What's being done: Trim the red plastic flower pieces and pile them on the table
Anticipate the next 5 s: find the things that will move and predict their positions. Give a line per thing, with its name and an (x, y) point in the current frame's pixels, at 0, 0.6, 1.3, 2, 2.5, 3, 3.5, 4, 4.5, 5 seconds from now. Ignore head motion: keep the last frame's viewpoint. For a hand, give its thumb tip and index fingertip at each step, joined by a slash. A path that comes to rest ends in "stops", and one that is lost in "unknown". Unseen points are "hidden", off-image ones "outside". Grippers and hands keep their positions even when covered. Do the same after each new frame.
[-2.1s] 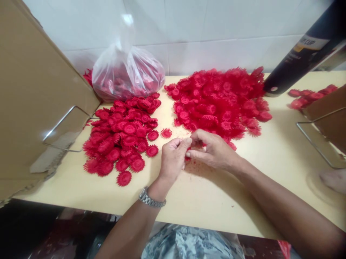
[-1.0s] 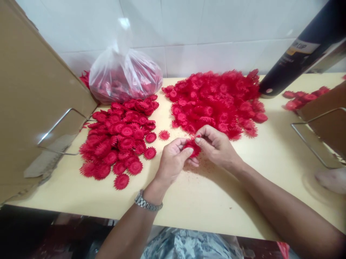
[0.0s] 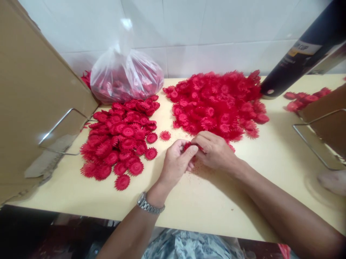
stack of red flower pieces: (190, 148) (190, 151) (185, 152) (193, 150) (187, 150) (187, 154) (182, 146) (184, 150) (187, 150) (187, 148)
left hand: (195, 146)/(192, 150) (193, 148)/(190, 151) (187, 140)/(183, 153) (196, 147)/(194, 154) (192, 147)/(190, 152) (186, 145)/(180, 158) (184, 140)/(180, 145) (187, 140)/(184, 150) (186, 140)/(185, 153) (193, 145)/(188, 151)
right hand: (195, 144)/(196, 151) (221, 120)/(216, 115) (193, 148)/(191, 147) (195, 147)/(202, 146) (223, 119)/(220, 113) (174, 140)/(174, 138) (204, 109)/(204, 108) (189, 147)/(188, 146) (188, 149)/(190, 151) (209, 128)/(209, 134)

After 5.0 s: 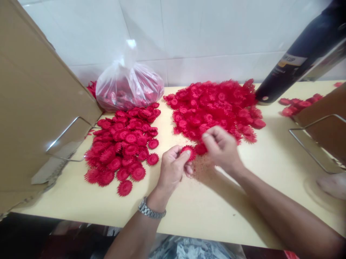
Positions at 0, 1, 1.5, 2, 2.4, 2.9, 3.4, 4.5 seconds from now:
left hand: (193, 151)/(188, 156) (188, 147)/(186, 160) (193, 151)/(190, 158) (187, 149)/(182, 159) (187, 146)/(183, 160) (188, 147)/(188, 160) (186, 149)/(184, 160) (187, 148)/(185, 162)
right hand: (208, 134)/(209, 140) (189, 156)/(192, 156) (217, 128)/(218, 132) (209, 135)/(201, 131) (189, 156)/(191, 154) (192, 150)/(193, 154) (216, 127)/(215, 133) (210, 133)/(206, 127)

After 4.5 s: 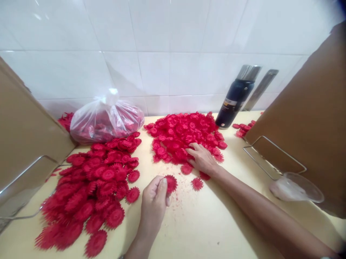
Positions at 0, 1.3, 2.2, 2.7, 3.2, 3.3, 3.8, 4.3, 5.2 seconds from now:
left hand: (167, 178)/(167, 193) (174, 181)/(173, 197) (167, 179)/(168, 195) (170, 180)/(171, 195) (168, 179)/(171, 192) (170, 180)/(172, 192) (171, 180)/(171, 194) (166, 178)/(168, 188) (172, 178)/(165, 181)
right hand: (188, 158)/(185, 153) (197, 122)/(200, 114) (192, 165)/(188, 160) (194, 132)/(193, 136) (204, 129)/(204, 132) (212, 145)/(213, 146) (191, 160)/(187, 164) (179, 140)/(175, 144) (277, 154)/(270, 153)

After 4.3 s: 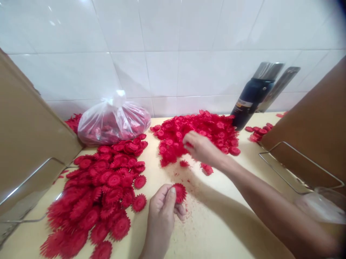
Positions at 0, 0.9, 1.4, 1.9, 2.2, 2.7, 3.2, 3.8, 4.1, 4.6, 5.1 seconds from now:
stack of red flower pieces: (179, 193) (176, 193) (180, 194) (186, 196) (183, 195) (183, 201) (177, 196) (177, 191) hidden hidden hidden
left hand: (176, 186)/(178, 198) (182, 187)/(175, 189) (187, 191)/(180, 188) (182, 189)/(187, 190) (182, 189)/(184, 190) (185, 191)/(186, 192) (182, 191)/(184, 194) (182, 188)/(183, 177) (148, 169)/(163, 157) (151, 162)/(166, 149) (156, 164)/(167, 149)
right hand: (189, 144)/(185, 148) (310, 165)/(300, 163) (322, 206)/(315, 200) (264, 213)/(246, 195) (189, 218)/(179, 196) (190, 213)/(182, 194) (195, 191)/(187, 189) (170, 162)/(161, 164) (152, 173)/(150, 161) (161, 172)/(154, 152) (165, 164)/(159, 152)

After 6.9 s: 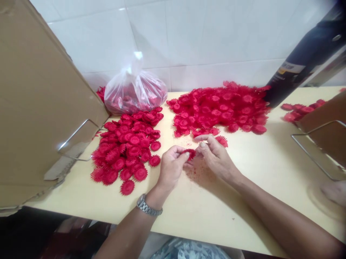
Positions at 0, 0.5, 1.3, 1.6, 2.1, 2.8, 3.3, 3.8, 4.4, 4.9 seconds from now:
stack of red flower pieces: (189, 154) (188, 161) (191, 159) (187, 160) (191, 162) (190, 160) (186, 162) (194, 159) (183, 157) (187, 160)
left hand: (192, 153)/(188, 154) (187, 149)/(186, 162) (194, 157)/(192, 161) (190, 155)/(185, 163) (194, 154)/(191, 165) (192, 157)/(189, 164) (188, 151)/(181, 165) (199, 160)/(193, 165) (189, 154)/(184, 162) (190, 154)/(185, 165)
right hand: (199, 144)/(195, 141) (189, 159)/(192, 158) (213, 138)/(212, 138) (205, 143)/(201, 140) (194, 157)/(195, 159) (209, 140)/(205, 133) (196, 155)/(192, 153) (199, 150)/(200, 154) (207, 142)/(201, 137) (198, 153)/(194, 154)

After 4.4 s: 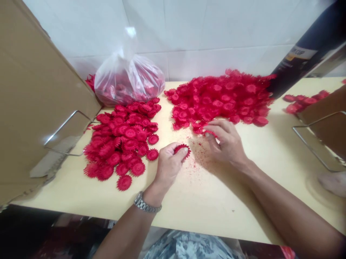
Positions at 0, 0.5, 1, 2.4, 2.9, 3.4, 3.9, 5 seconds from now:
stack of red flower pieces: (183, 151) (187, 153) (194, 154) (195, 153) (185, 152) (186, 155) (194, 152) (189, 155)
left hand: (189, 148)/(183, 155) (190, 147)/(185, 158) (197, 150)/(193, 159) (197, 151)/(194, 159) (189, 149)/(186, 156) (190, 146)/(183, 160) (198, 151)/(196, 158) (191, 146)/(184, 161)
right hand: (208, 134)/(202, 130) (199, 146)/(195, 147) (195, 148)/(197, 151) (200, 145)/(200, 148) (218, 128)/(212, 125) (192, 152)/(195, 153) (201, 146)/(200, 152) (196, 148)/(197, 150)

